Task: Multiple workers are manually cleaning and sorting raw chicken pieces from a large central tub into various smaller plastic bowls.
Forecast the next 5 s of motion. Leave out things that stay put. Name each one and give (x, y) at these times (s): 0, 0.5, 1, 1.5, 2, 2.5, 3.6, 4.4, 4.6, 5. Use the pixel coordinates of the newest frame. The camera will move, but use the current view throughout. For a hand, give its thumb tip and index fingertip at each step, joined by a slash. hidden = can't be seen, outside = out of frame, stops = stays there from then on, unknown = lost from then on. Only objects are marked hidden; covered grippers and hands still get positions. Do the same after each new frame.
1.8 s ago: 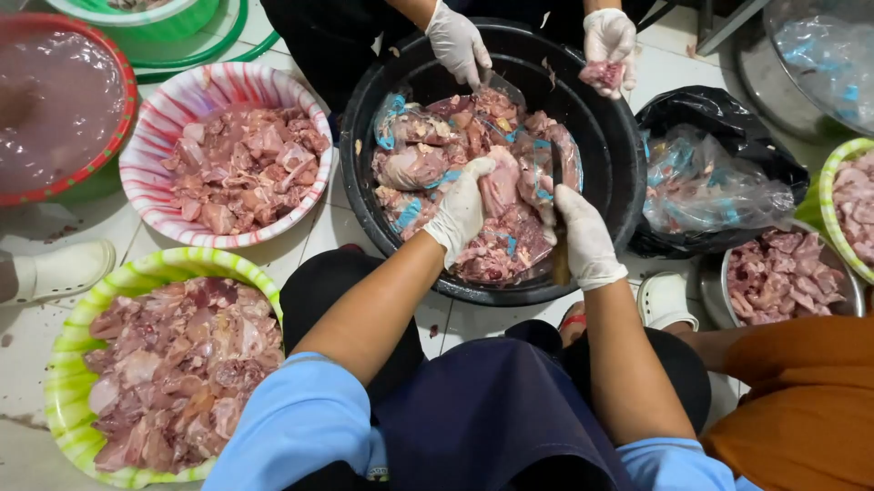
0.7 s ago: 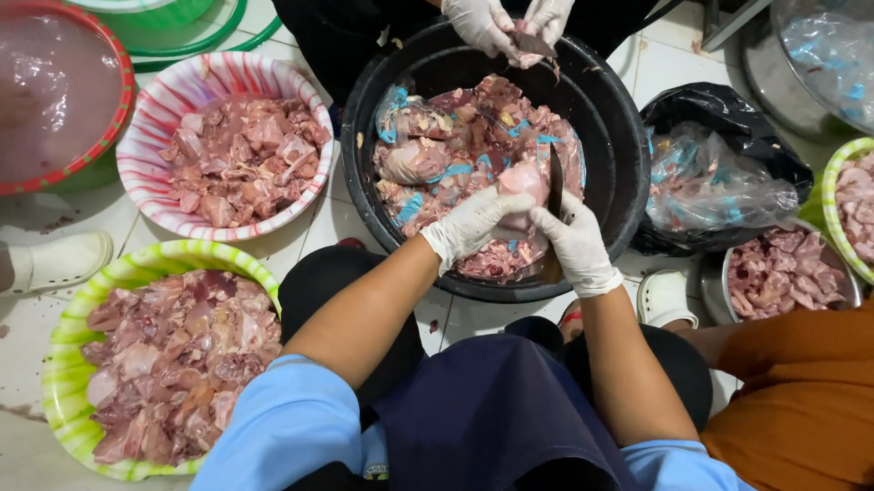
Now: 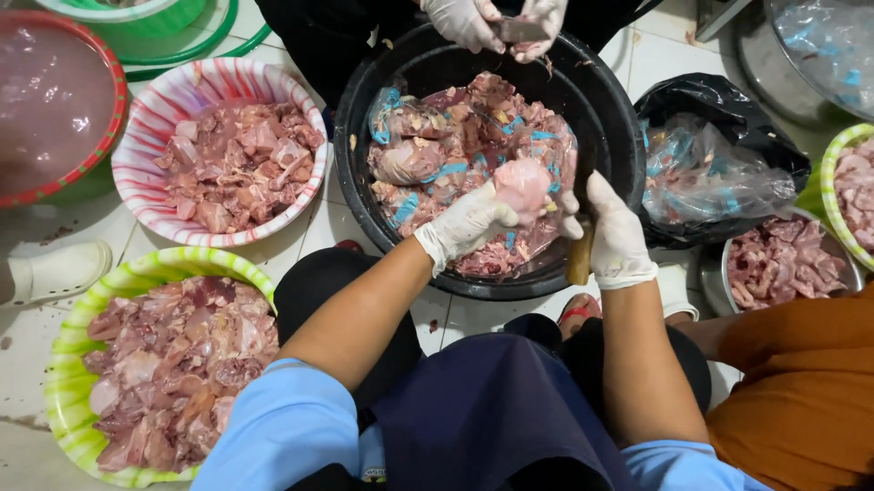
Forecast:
wooden-handled knife: (582, 218) (525, 212) (570, 215) (589, 221) (562, 251) (573, 233) (584, 220) (671, 205) (680, 205) (708, 223)
plump pale chicken piece: (522, 187) (499, 165) (508, 169) (529, 197) (535, 213) (529, 204) (526, 204) (341, 136) (239, 126) (216, 136)
left hand: (520, 221)/(530, 176) (496, 194)/(499, 191) (509, 190)/(511, 171) (524, 229)/(534, 183) (534, 225)/(548, 217) (532, 207)/(544, 191) (527, 201)/(534, 185) (341, 111)/(331, 136) (207, 107)/(215, 125) (179, 128)/(187, 118)
right hand: (591, 174)/(570, 165) (526, 220)/(530, 177) (572, 192)/(573, 162) (591, 187)/(582, 160) (542, 228)/(536, 190) (567, 201)/(566, 170) (582, 189)/(577, 163) (698, 182)/(678, 175) (711, 184)/(686, 174) (746, 194)/(720, 181)

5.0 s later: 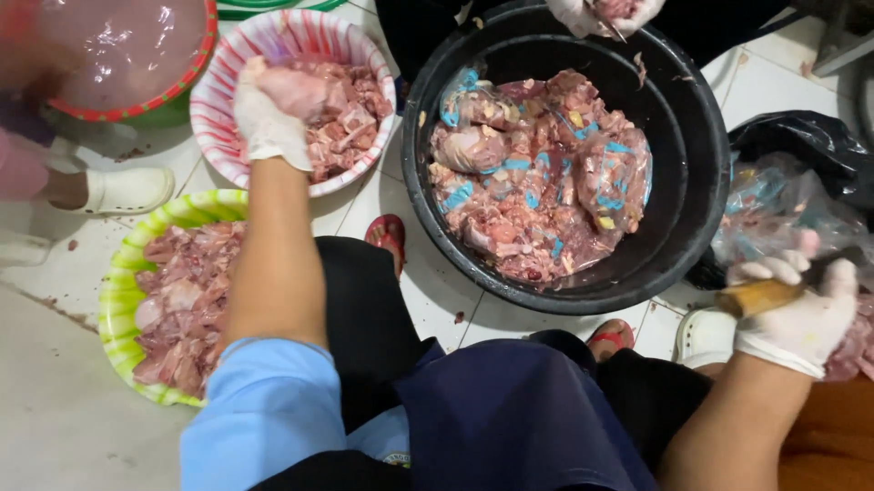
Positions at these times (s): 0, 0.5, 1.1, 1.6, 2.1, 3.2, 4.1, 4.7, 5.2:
wooden-handled knife: (789, 282) (779, 283) (775, 272) (795, 296) (721, 258) (660, 197) (669, 217) (727, 241) (759, 264)
slender pink chicken piece: hidden hidden hidden hidden hidden (598, 182) (614, 191) (517, 109) hidden
left hand: (258, 76)/(267, 66) (241, 199)/(225, 201) (515, 221)/(511, 210) (525, 235)/(519, 227) (543, 204)/(542, 203) (574, 184)/(585, 181) (570, 211)/(586, 186) (524, 106)/(517, 128) (322, 66)/(305, 64)
right hand: (845, 262)/(817, 241) (829, 257)/(796, 238) (824, 250)/(778, 224) (835, 272)/(793, 248) (726, 223)/(708, 215) (644, 177)/(647, 162) (664, 179)/(648, 180) (767, 197)/(727, 186) (784, 237)/(746, 226)

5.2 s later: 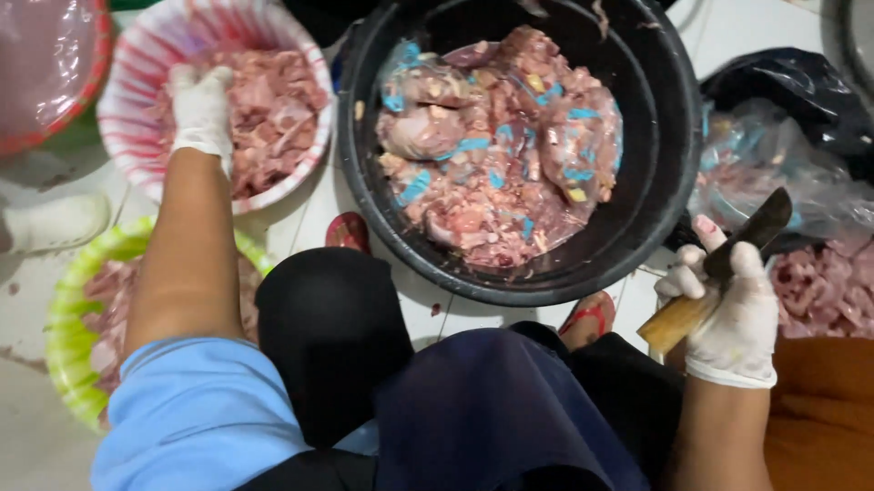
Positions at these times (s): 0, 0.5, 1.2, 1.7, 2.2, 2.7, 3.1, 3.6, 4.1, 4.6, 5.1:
wooden-handled knife: (717, 270) (741, 256) (751, 243) (725, 279) (672, 253) (698, 257) (682, 246) (569, 208) (503, 242) (486, 240) (486, 246)
clear blue-printed plastic bag: hidden hidden (488, 166) (492, 158) (485, 196) (488, 184) (491, 185) (486, 193) (484, 197) (485, 201) (483, 205)
left hand: (228, 71)/(209, 71) (532, 186)/(529, 183) (561, 190)/(569, 187) (503, 175)/(500, 166) (493, 232)/(479, 189) (497, 205)/(493, 180) (488, 217)/(485, 177) (473, 228)/(460, 225) (469, 232)/(460, 232) (470, 233)/(463, 234) (481, 229)/(469, 235)
right hand: (742, 241)/(703, 225) (783, 225)/(736, 215) (788, 231)/(739, 214) (762, 255)/(729, 239) (702, 229)/(674, 220) (731, 239)/(697, 214) (707, 227)/(679, 211) (551, 241)/(570, 195) (504, 248)/(498, 229) (490, 247)/(482, 233) (477, 248)/(473, 239)

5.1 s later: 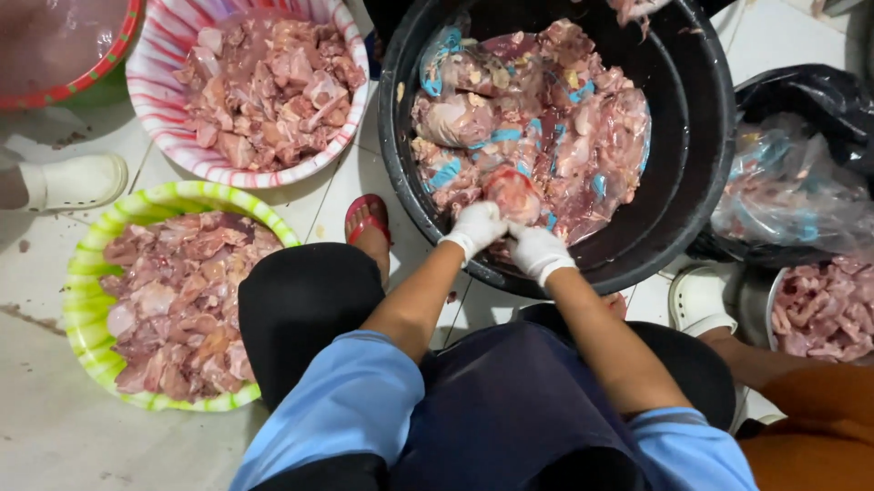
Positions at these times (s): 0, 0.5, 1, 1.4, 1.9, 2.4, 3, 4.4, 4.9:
wooden-handled knife: (516, 239) (529, 250) (527, 207) (538, 179) (595, 168) (574, 180) (546, 174) (762, 173) outside
clear blue-printed plastic bag: (509, 198) (510, 201) (509, 189) (507, 183) (533, 188) (517, 177) (513, 197) (700, 165) outside
left hand: (510, 221)/(496, 226) (496, 202)/(488, 205) (509, 228)/(501, 223) (524, 195)/(515, 203) (564, 187)/(555, 199) (530, 207)/(513, 211) (520, 165)/(481, 166) (538, 126)/(531, 116) (517, 209)/(506, 194)
right hand: (507, 239)/(502, 230) (536, 262)/(529, 241) (516, 235)/(530, 211) (525, 194)/(533, 189) (578, 175)/(584, 173) (560, 209)/(562, 195) (526, 184)/(532, 181) (727, 161)/(757, 158) (859, 173)/(872, 166)

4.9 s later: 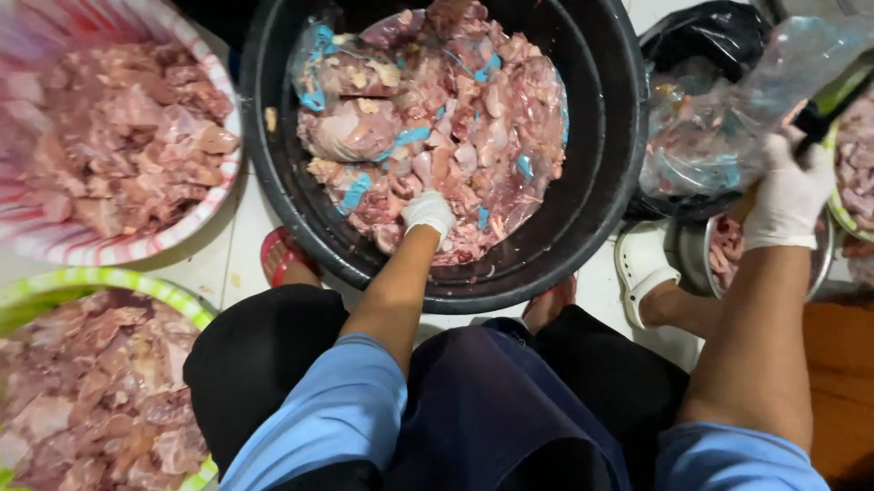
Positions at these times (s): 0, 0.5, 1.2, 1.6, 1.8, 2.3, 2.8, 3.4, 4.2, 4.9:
wooden-handled knife: (799, 143) (826, 205) (597, 257) (582, 255) (580, 231) (558, 260) (545, 256) (561, 257) (557, 277) (536, 298)
clear blue-printed plastic bag: (806, 71) (784, 98) stops
chicken piece with skin: hidden hidden (543, 235) (523, 229) (513, 229) (485, 217) (498, 242) (505, 237) (507, 267) (488, 230)
left hand: (445, 216)/(430, 200) (478, 219)/(479, 219) (505, 248)/(535, 215) (530, 257)/(518, 190) (517, 249)/(506, 208) (497, 227)/(465, 203) (494, 248)/(498, 202) (508, 251)/(512, 219) (527, 258)/(519, 220) (505, 247)/(493, 206)
right hand: (772, 135)/(783, 126) (788, 204)/(778, 186) (585, 236)/(565, 251) (543, 249)/(550, 215) (543, 234)/(544, 217) (552, 258)/(558, 209) (545, 250)/(529, 221) (568, 247)/(545, 222) (558, 271)/(543, 254) (533, 293)/(522, 249)

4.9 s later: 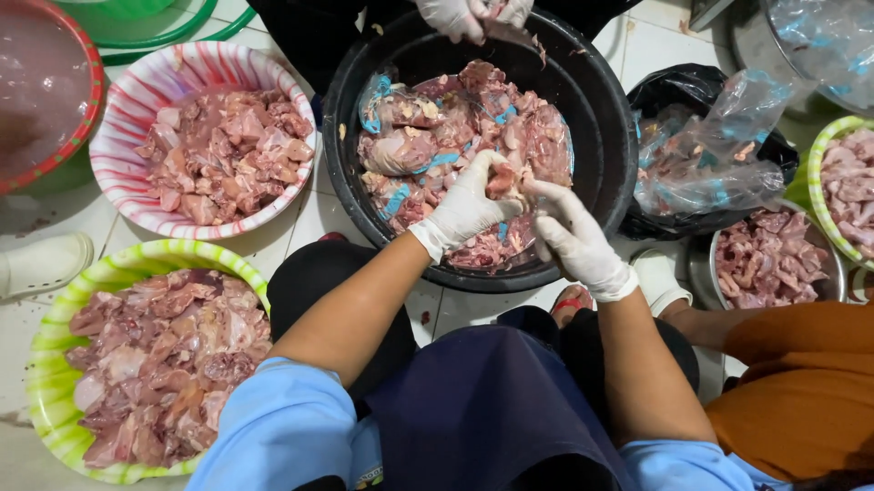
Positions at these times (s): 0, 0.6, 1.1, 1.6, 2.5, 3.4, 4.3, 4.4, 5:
wooden-handled knife: (542, 225) (518, 203) (526, 186) (608, 191) (525, 212) (689, 197) (719, 188) (713, 184) (731, 188)
chicken piece with skin: (505, 181) (499, 191) (500, 186) (499, 194) (506, 191) (488, 202) hidden hidden hidden
strip of chicken skin: hidden hidden hidden (572, 168) (524, 182) (695, 144) hidden hidden hidden
left hand: (519, 204)/(509, 172) (517, 205)/(508, 168) (512, 200)/(499, 179) (504, 223)/(513, 192) (516, 203)/(512, 197) (497, 194)/(504, 183) (336, 119)/(335, 122) (420, 157)/(409, 163) (467, 180)/(471, 168)
right hand: (539, 219)/(531, 187) (508, 212)/(509, 184) (520, 191)/(525, 172) (614, 152)/(604, 145) (515, 201)/(518, 182) (682, 159)/(703, 150) (752, 163)/(723, 161) (739, 160)/(713, 157) (750, 171)/(724, 168)

